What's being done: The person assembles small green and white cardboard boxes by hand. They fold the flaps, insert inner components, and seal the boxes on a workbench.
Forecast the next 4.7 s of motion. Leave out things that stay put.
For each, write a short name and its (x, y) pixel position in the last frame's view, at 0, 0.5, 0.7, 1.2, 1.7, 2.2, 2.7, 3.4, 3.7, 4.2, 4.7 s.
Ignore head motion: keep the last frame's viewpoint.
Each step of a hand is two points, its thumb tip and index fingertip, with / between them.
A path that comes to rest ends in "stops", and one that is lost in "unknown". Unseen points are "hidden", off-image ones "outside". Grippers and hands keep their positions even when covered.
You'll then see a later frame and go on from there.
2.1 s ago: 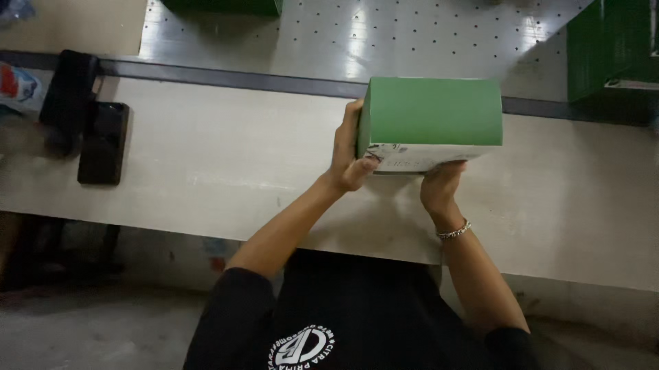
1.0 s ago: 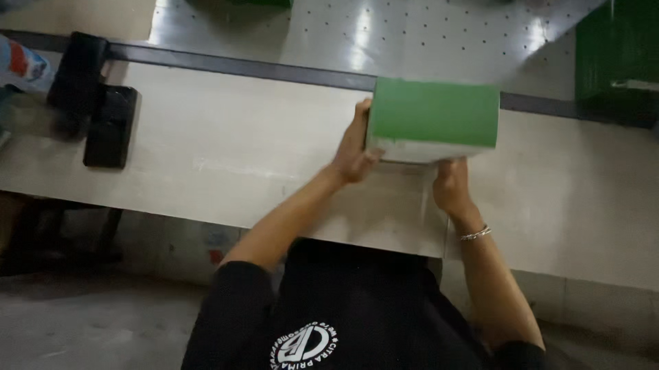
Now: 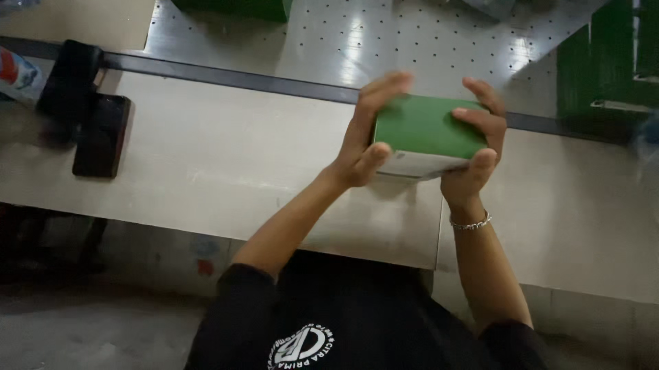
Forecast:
green and white cookie box: (429, 136) (432, 147) (438, 138) (435, 143) (438, 138) (411, 134) (399, 131) (374, 136) (387, 139) (405, 144) (398, 143)
left hand: (383, 162)/(407, 91) (439, 243)/(404, 134) (429, 206)/(408, 121) (382, 163)/(420, 146) (378, 159)/(410, 143) (372, 129)/(375, 100) (391, 171)/(371, 108) (380, 203)/(364, 53) (472, 157)/(467, 36) (319, 188)/(344, 75) (320, 140)/(356, 70)
right hand: (498, 163)/(459, 119) (494, 185)/(531, 111) (459, 173)/(491, 125) (490, 191)/(476, 164) (429, 184)/(420, 168) (444, 213)/(429, 173) (429, 137)/(412, 86) (331, 117)/(325, 15) (369, 139)/(378, 44) (500, 137)/(459, 68) (506, 192)/(478, 114)

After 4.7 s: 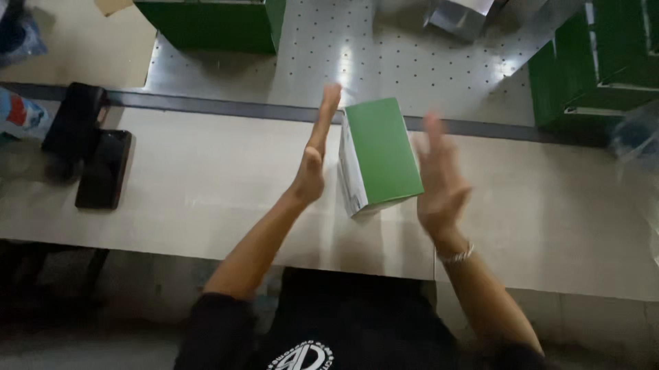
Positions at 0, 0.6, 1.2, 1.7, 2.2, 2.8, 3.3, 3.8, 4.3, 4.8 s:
green and white cookie box: (378, 157) (378, 151) (391, 165) (394, 166) (390, 166) (476, 89) (439, 142) (410, 181) (417, 177) (391, 161)
tape-wrapped brown block: hidden hidden hidden hidden hidden (358, 193) (259, 149) stops
left hand: (305, 159)/(335, 94) (329, 167)/(345, 110) (363, 218)/(353, 150) (351, 215)/(346, 166) (349, 224)/(332, 154) (354, 211)/(350, 176) (287, 201)/(263, 186) (374, 230)/(360, 174) (380, 192)/(388, 159) (369, 194)/(363, 156)
right hand: (480, 195)/(448, 126) (429, 161)/(419, 106) (385, 215)/(396, 169) (394, 213)/(405, 174) (386, 196)/(379, 190) (440, 187)/(430, 155) (474, 150)/(448, 144) (453, 173)/(424, 180) (428, 208)/(466, 163) (412, 213)/(458, 144)

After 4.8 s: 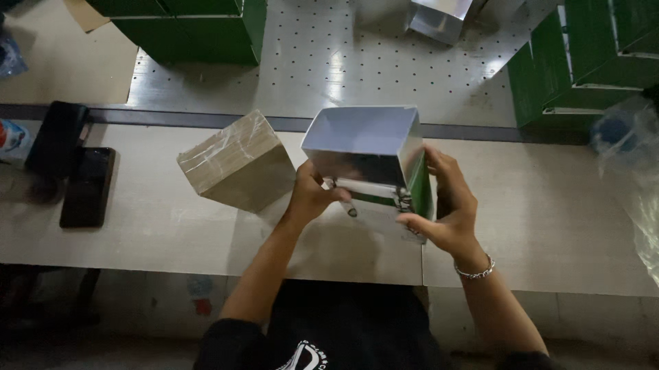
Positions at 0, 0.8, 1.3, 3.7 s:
green and white cookie box: (371, 170) (385, 176) (395, 169) (373, 103)
left hand: (352, 202)/(345, 164) (346, 204)/(343, 152) (354, 212)/(344, 146) (341, 187)/(351, 175)
right hand: (392, 222)/(433, 152) (426, 191)/(413, 158) (417, 212)/(416, 198) (382, 184)/(404, 131)

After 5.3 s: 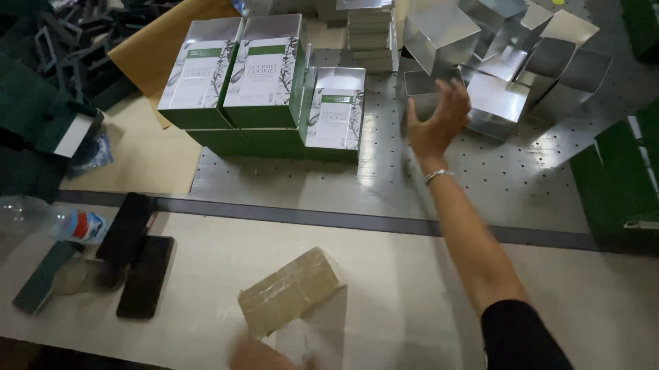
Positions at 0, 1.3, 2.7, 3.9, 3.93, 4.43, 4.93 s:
tape-wrapped brown block: (292, 293) (443, 287) (463, 286) (343, 267) (334, 266) (288, 260) (295, 278)
silver cardboard insert sleeve: (428, 90) (595, 310) (481, 253) (355, 306) (348, 306) (317, 284) (330, 295)
left hand: (314, 337)/(288, 323) (427, 342)/(390, 254) (433, 297)/(395, 217) (358, 320)/(331, 279) (352, 318)/(324, 282) (337, 309)/(289, 301) outside
right hand: (411, 107)/(434, 92) (643, 315)/(629, 297) (508, 282)/(487, 275) (381, 298)/(378, 277) (374, 294)/(369, 267) (598, 243)/(643, 239) outside

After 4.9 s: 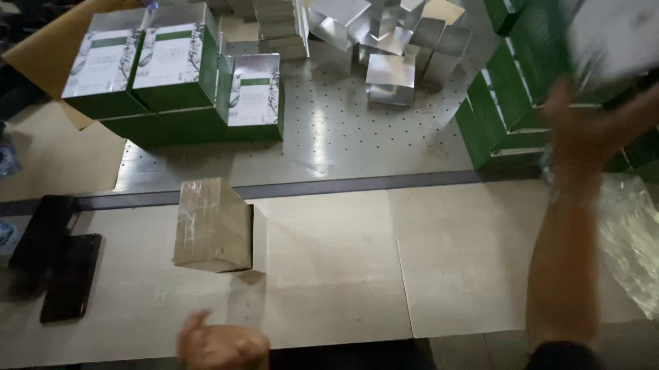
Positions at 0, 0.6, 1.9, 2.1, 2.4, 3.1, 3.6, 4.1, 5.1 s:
green and white cookie box: (597, 43) (351, 224) (342, 215) (342, 214) (341, 216) (334, 224) (334, 223) (335, 214) (324, 221)
left hand: (243, 342)/(203, 332) (344, 265)/(324, 206) (352, 246)/(349, 213) (353, 246)/(347, 211) (354, 243)/(349, 215) (348, 258)/(348, 212) (348, 263)/(353, 205) (344, 253)/(342, 200) (345, 262)/(345, 202)
right hand: (564, 105)/(631, 73) (377, 259)/(403, 207) (352, 263)/(354, 249) (356, 258)/(358, 257) (351, 261)/(359, 255) (354, 263)/(348, 257) (356, 261)/(354, 257) (351, 260)/(350, 249) (351, 260)/(343, 254)

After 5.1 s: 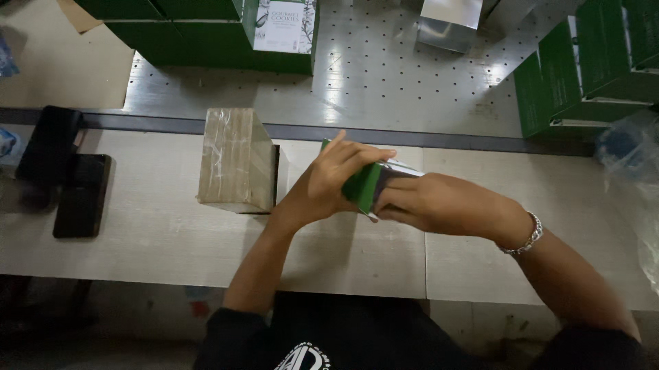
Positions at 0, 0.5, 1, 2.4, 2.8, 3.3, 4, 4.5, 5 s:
green and white cookie box: (371, 180) (381, 183) (392, 182) (378, 168) (409, 167) (386, 141) (382, 143) (376, 142) (378, 149)
left hand: (378, 226)/(392, 160) (384, 228)/(398, 157) (385, 233)/(392, 150) (382, 208)/(346, 155) (386, 224)/(364, 162) (357, 139)/(356, 138) (376, 147)/(325, 132) (373, 147)/(322, 137) (368, 146)/(321, 144)
right hand: (387, 225)/(379, 217) (399, 218)/(398, 212) (393, 220)/(387, 214) (581, 283)/(553, 252) (429, 188)/(428, 157) (399, 204)/(403, 198) (370, 205)/(378, 198) (373, 204)/(383, 205) (375, 210)/(384, 209)

